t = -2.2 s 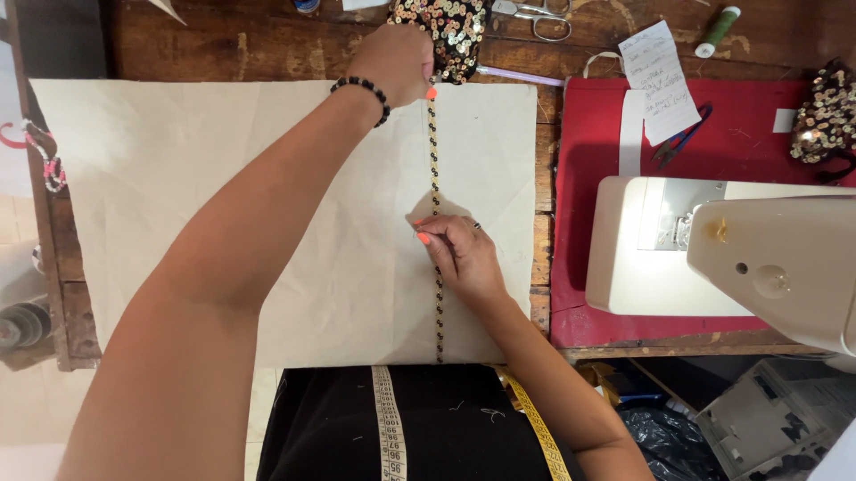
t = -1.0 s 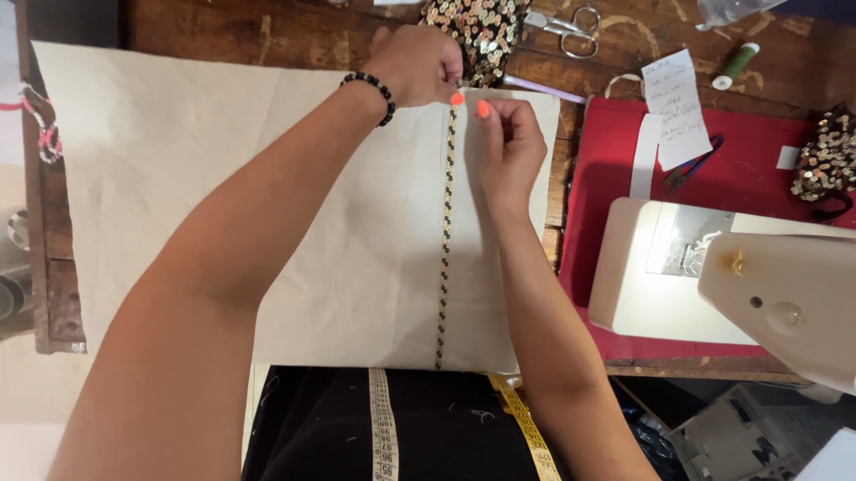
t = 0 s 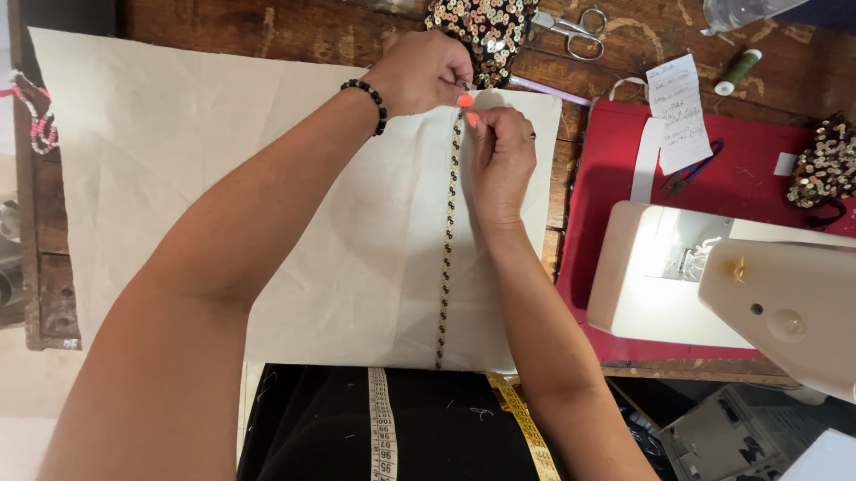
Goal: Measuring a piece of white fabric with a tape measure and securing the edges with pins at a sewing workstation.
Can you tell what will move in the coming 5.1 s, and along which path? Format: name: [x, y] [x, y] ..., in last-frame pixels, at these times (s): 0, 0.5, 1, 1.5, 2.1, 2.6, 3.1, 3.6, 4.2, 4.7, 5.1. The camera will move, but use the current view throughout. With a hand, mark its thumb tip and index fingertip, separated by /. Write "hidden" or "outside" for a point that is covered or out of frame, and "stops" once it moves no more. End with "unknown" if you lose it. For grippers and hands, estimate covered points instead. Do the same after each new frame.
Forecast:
white fabric piece: [308, 208] [308, 208] [307, 212] [309, 210] [312, 206] [269, 213] [278, 229] stops
black and gold beaded trim: [449, 230] [451, 231] [452, 230] [452, 229] [454, 223] [422, 231] [414, 255] [426, 271] [415, 328] [423, 295] [426, 268]
pink-headed pin: hidden hidden [480, 123] [468, 125] [454, 127] stops
left hand: [468, 98]/[463, 90] [468, 95]/[461, 87] [473, 108]/[470, 88] [469, 118]/[480, 94] [421, 134]/[423, 71] [298, 249]/[254, 173] [412, 263]/[427, 220] [425, 272]/[436, 224] stops
right hand: [478, 116]/[479, 127] [478, 119]/[481, 127] [489, 124]/[489, 132] [485, 127]/[485, 132] [485, 165]/[508, 121] [428, 199]/[474, 141] [442, 366]/[444, 354] [405, 378]/[420, 389] [426, 449]/[414, 456] [415, 439]/[406, 428] [403, 409]/[394, 404]

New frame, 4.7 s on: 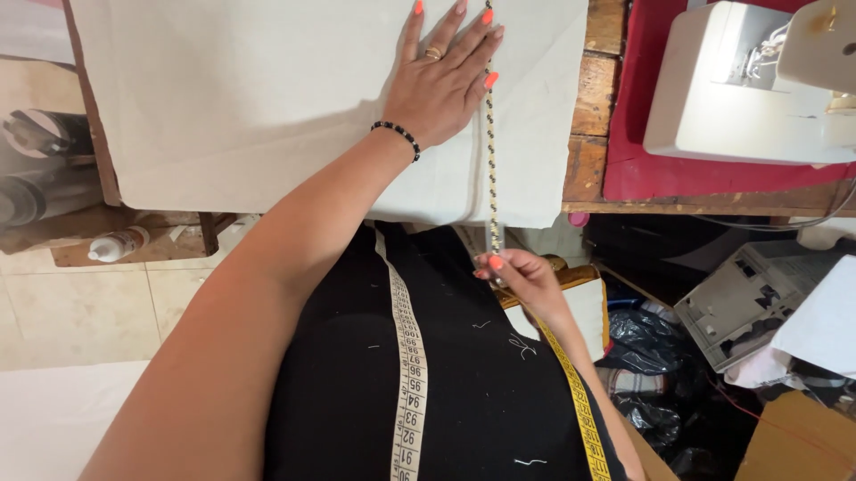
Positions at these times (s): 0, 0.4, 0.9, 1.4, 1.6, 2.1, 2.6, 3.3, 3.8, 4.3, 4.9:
black and gold beaded trim: [491, 120] [482, 109] [482, 117] [479, 122] [477, 83] [486, 47] [486, 47] [486, 47] [476, 72] stops
left hand: [488, 80]/[500, 30] [489, 90]/[502, 31] [497, 88]/[504, 29] [497, 86]/[504, 28] [497, 88]/[506, 23] [487, 73]/[495, 26] outside outside [490, 79]/[502, 29] [490, 86]/[500, 25] [496, 26]/outside
right hand: [493, 264]/[481, 259] [471, 251]/[460, 251] [470, 252]/[459, 252] [465, 248]/[455, 249] [462, 246]/[458, 242] [510, 190]/[505, 170] [445, 174]/[468, 92] [497, 241]/[488, 237] [460, 238]/[456, 233] [460, 251]/[457, 252] [466, 245]/[460, 247]

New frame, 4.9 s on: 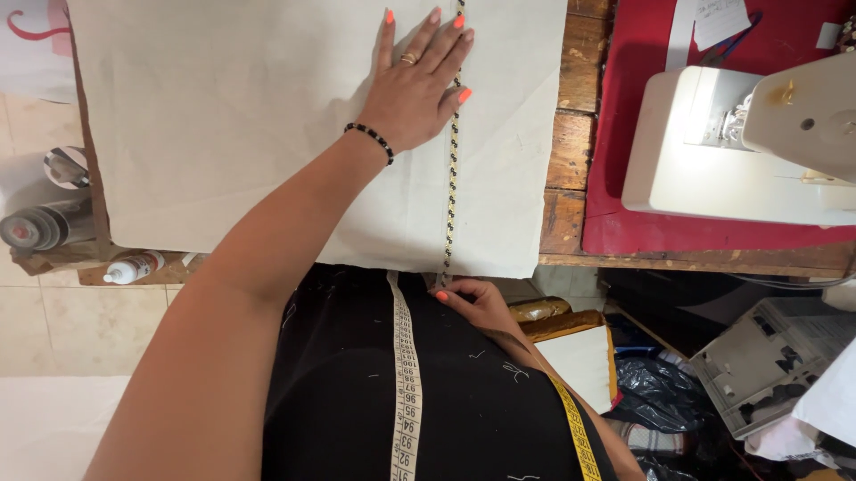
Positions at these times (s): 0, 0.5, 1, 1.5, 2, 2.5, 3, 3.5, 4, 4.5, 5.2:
white fabric piece: [321, 110] [321, 110] [321, 110] [321, 110] [321, 110] [321, 110] [326, 85] [319, 127] stops
black and gold beaded trim: [455, 131] [454, 149] [460, 155] [456, 163] [460, 162] [461, 134] [462, 95] [462, 151] stops
left hand: [464, 89]/[470, 35] [465, 81]/[463, 38] [464, 66]/[447, 78] [454, 175]/[471, 129] [455, 178]/[470, 129] [462, 179]/[473, 129] [461, 112]/[475, 56] [488, 99]/[488, 35] [488, 135]/[480, 67] [445, 214]/[458, 180] [245, 408]/[262, 401]
right hand: [439, 295]/[434, 295] [441, 292]/[436, 289] [443, 291]/[439, 285] [479, 285]/[469, 284] [456, 298]/[448, 298] [448, 290]/[445, 289] [498, 257]/[486, 236] outside outside outside [593, 421]/[554, 425]

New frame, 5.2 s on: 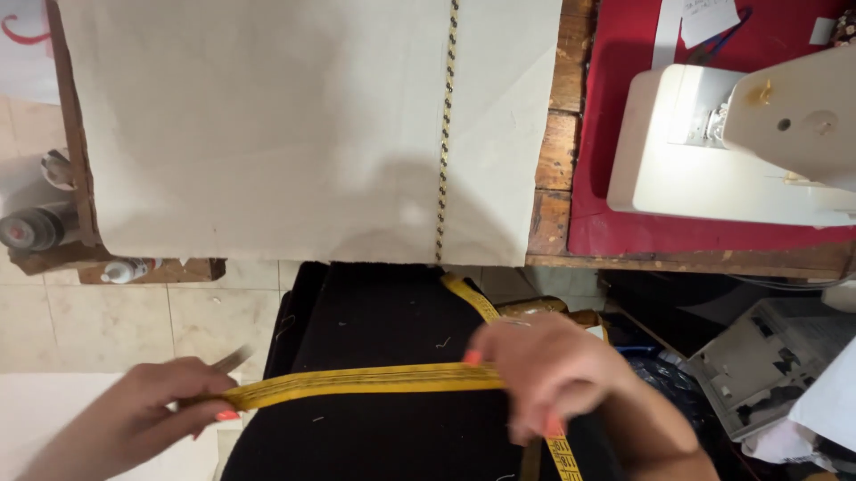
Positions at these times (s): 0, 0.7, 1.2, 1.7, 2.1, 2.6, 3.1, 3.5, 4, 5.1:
yellow and white tape measure: [374, 379] [523, 324] [492, 285] [490, 244] [483, 237] [486, 236] [498, 235] [496, 235] [496, 235] [520, 91]
left hand: [225, 414]/[244, 407] [514, 341]/[483, 327] [476, 266]/[478, 264] [463, 248]/[463, 223] [423, 257]/[426, 244] [445, 264]/[455, 234] [451, 268]/[452, 234] [452, 269]/[452, 235] [453, 270]/[453, 236] [444, 162]/[450, 121]
right hand: [556, 436]/[523, 437] [506, 357]/[486, 326] [511, 292]/[493, 281] [516, 241]/[515, 234] [507, 237]/[508, 227] [506, 238]/[509, 228] [543, 235]/[543, 222] [543, 234]/[547, 222] [542, 233]/[549, 222] [556, 88]/[562, 90]

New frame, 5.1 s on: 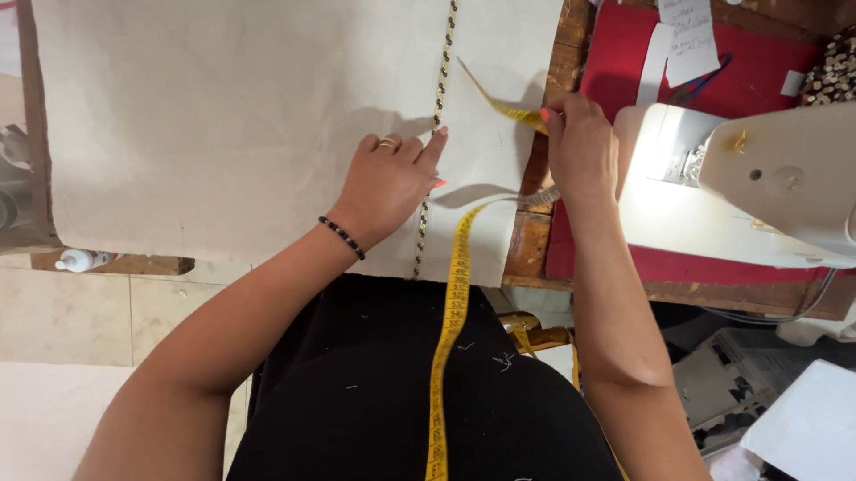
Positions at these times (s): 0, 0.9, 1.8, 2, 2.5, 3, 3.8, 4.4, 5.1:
black and gold beaded trim: [437, 118] [437, 118] [437, 118] [437, 118] [437, 118] [437, 118] [437, 135] [440, 143] [438, 150]
yellow and white tape measure: [511, 111] [495, 115] [504, 108] [504, 109] [508, 114] [527, 369] outside stops
left hand: [431, 175]/[440, 136] [473, 173]/[468, 127] [481, 170]/[457, 113] [482, 168]/[456, 113] [481, 166]/[457, 113] [406, 245]/[419, 222] [400, 271]/[421, 251] stops
right hand: [546, 112]/[552, 114] [541, 129]/[549, 130] [549, 124]/[549, 119] [546, 124]/[552, 117] [550, 126]/[555, 120] [585, 369]/[589, 350] [413, 286]/[416, 287] [412, 294]/[415, 287] [408, 292]/[411, 286]

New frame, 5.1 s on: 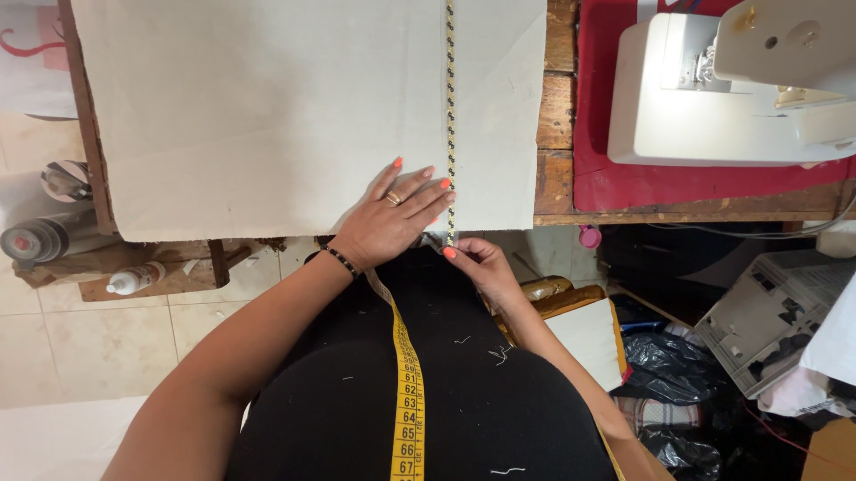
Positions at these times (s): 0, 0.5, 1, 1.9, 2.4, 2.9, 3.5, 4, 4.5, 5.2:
black and gold beaded trim: [451, 110] [451, 109] [450, 69] [445, 83] stops
yellow and white tape measure: [409, 381] [409, 381] [409, 381] [409, 381] [431, 303] [366, 418] outside [559, 174] [553, 283] outside
left hand: [433, 220]/[453, 196] [434, 218]/[450, 197] [443, 212]/[459, 191] [437, 82]/[395, 12] [405, 323]/[447, 299] [250, 380]/[266, 386] [356, 399]/[356, 407] [474, 161]/[478, 174] [533, 70]/[548, 70] [503, 59]/[491, 14]
right hand: [444, 248]/[445, 243] [446, 255]/[448, 241] [548, 195]/[553, 194] [469, 76]/[511, 13] [480, 327]/[448, 296] outside outside/[476, 340] [628, 175]/[622, 181] [573, 0]/[534, 41] outside

